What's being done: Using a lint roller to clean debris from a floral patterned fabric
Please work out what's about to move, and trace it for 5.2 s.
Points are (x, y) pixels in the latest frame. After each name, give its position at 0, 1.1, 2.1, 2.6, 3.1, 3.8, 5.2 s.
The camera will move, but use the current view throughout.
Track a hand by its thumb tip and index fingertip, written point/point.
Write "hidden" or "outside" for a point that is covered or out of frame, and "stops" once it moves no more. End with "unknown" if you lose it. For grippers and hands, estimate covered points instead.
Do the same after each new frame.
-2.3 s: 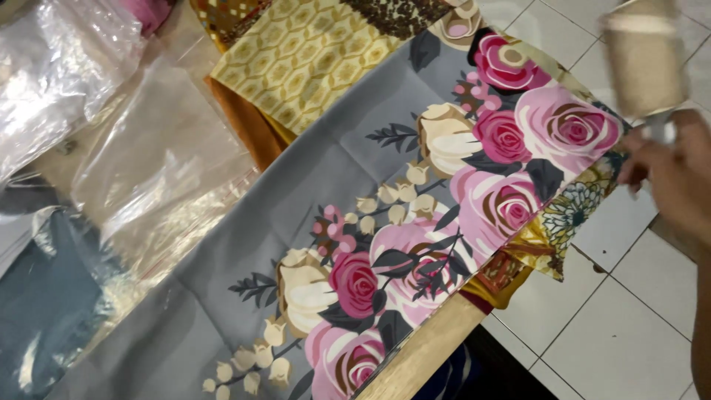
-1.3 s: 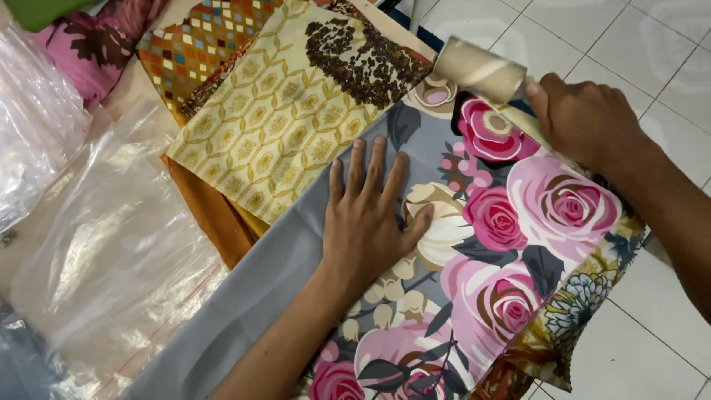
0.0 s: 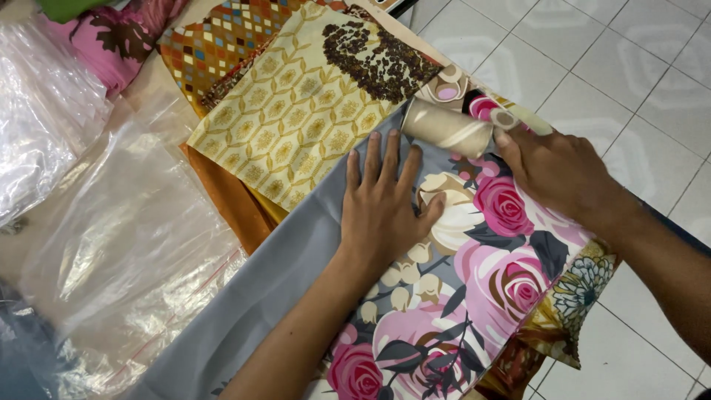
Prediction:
lint roller with beige roll: (454, 130) (502, 106) (548, 104) (530, 147) (541, 194) (623, 154) (547, 252)
left hand: (445, 193)/(416, 149) (450, 200)/(405, 141) (449, 199)/(406, 142) (449, 198)/(407, 141) (449, 199)/(408, 140) (449, 199)/(409, 140) (563, 385)/(564, 310)
right hand: (502, 144)/(506, 124) (537, 134)/(556, 146) (583, 139)/(594, 159) (574, 181)/(579, 189) (602, 236)/(598, 255) (676, 199)/(677, 220) (604, 297)/(611, 303)

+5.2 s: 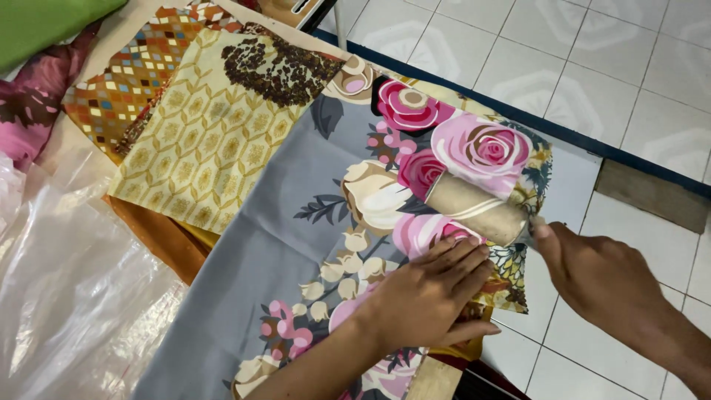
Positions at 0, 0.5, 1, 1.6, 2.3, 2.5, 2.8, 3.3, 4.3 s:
lint roller with beige roll: (483, 212) (549, 122) (477, 185) (521, 117) (439, 216) (457, 258) (481, 263) (475, 199) (396, 169)
left hand: (499, 333)/(492, 263) (500, 332)/(491, 262) (498, 333)/(489, 262) (406, 225)/(436, 221) (355, 191)/(358, 160) (355, 191)/(358, 161) (354, 192)/(359, 161) (356, 192)/(359, 161) (475, 325)/(472, 244)
right hand: (538, 241)/(549, 245) (595, 151)/(615, 175) (530, 211)/(528, 203) (584, 124)/(573, 174) (488, 179)/(517, 188) (501, 208)/(528, 214) (518, 207)/(534, 214) (534, 167)/(544, 168) (426, 124)/(453, 138)

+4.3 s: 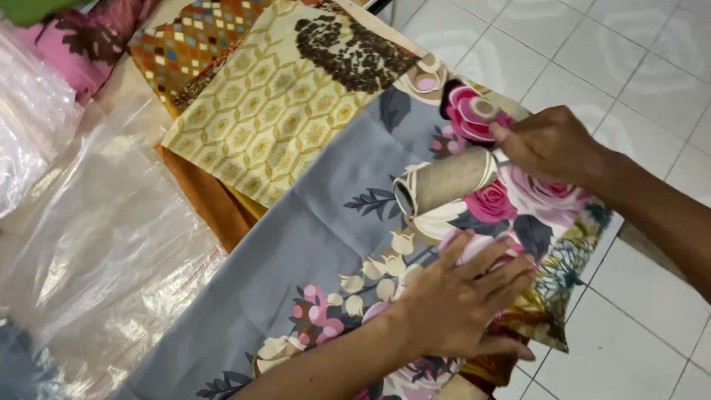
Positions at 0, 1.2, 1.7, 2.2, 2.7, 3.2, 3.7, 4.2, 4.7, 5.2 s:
lint roller with beige roll: (452, 179) (409, 63) (378, 133) (374, 148) (337, 144) (373, 148) (367, 184) (422, 280) (471, 327) (441, 183)
left hand: (529, 359)/(533, 274) (524, 354)/(534, 269) (519, 358)/(532, 269) (520, 349)/(530, 269) (522, 350)/(531, 269) (412, 237)/(421, 263) (321, 120)/(307, 163) (332, 122)/(309, 164) (336, 125)/(309, 164) (340, 129)/(312, 167)
right hand: (498, 140)/(520, 158) (465, 33)/(481, 74) (423, 86)/(450, 107) (410, 93)/(432, 117) (376, 92)/(415, 111) (421, 110)/(447, 145) (414, 136)/(450, 157) (460, 225)/(488, 232) (502, 258)/(519, 265) (501, 151)/(526, 173)

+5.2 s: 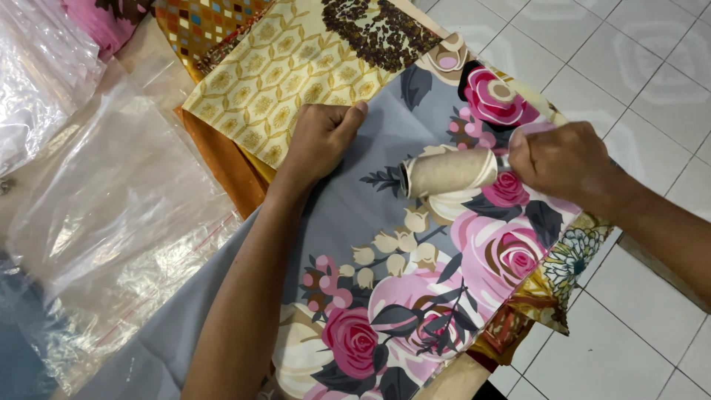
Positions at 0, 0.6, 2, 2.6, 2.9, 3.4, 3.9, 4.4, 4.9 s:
lint roller with beige roll: (455, 171) (490, 278) (433, 231) (363, 147) (351, 134) (362, 176) (374, 158) (374, 160) (361, 185)
left hand: (364, 106)/(333, 142) (367, 108)/(333, 143) (467, 386)/(487, 310) (463, 346)/(492, 305) (464, 350)/(492, 305) (464, 346)/(451, 344) (155, 365)/(120, 352) (130, 353)/(125, 366) (139, 360)/(106, 343)
right hand: (520, 142)/(542, 166) (541, 225)/(574, 242) (469, 176)/(503, 184) (400, 93)/(441, 112) (395, 87)/(425, 114) (408, 133)/(432, 155) (419, 126)/(443, 149) (417, 126)/(450, 151) (403, 142)/(443, 159)

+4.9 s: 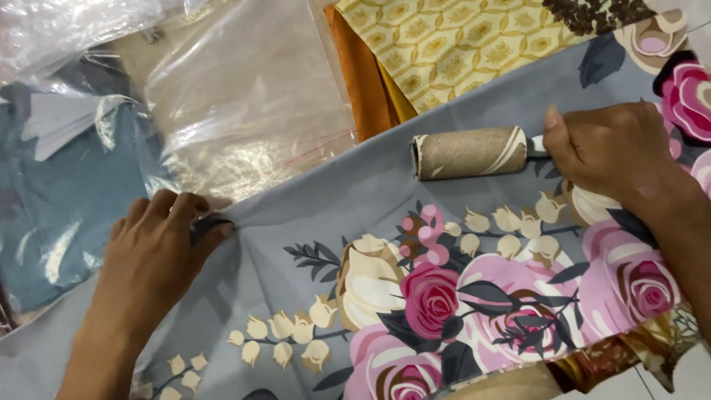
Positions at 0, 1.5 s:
lint roller with beige roll: (475, 152) (504, 333)
left hand: (223, 235)/(200, 209) (428, 163)/(455, 146)
right hand: (550, 119)/(588, 154) (580, 302)/(611, 314)

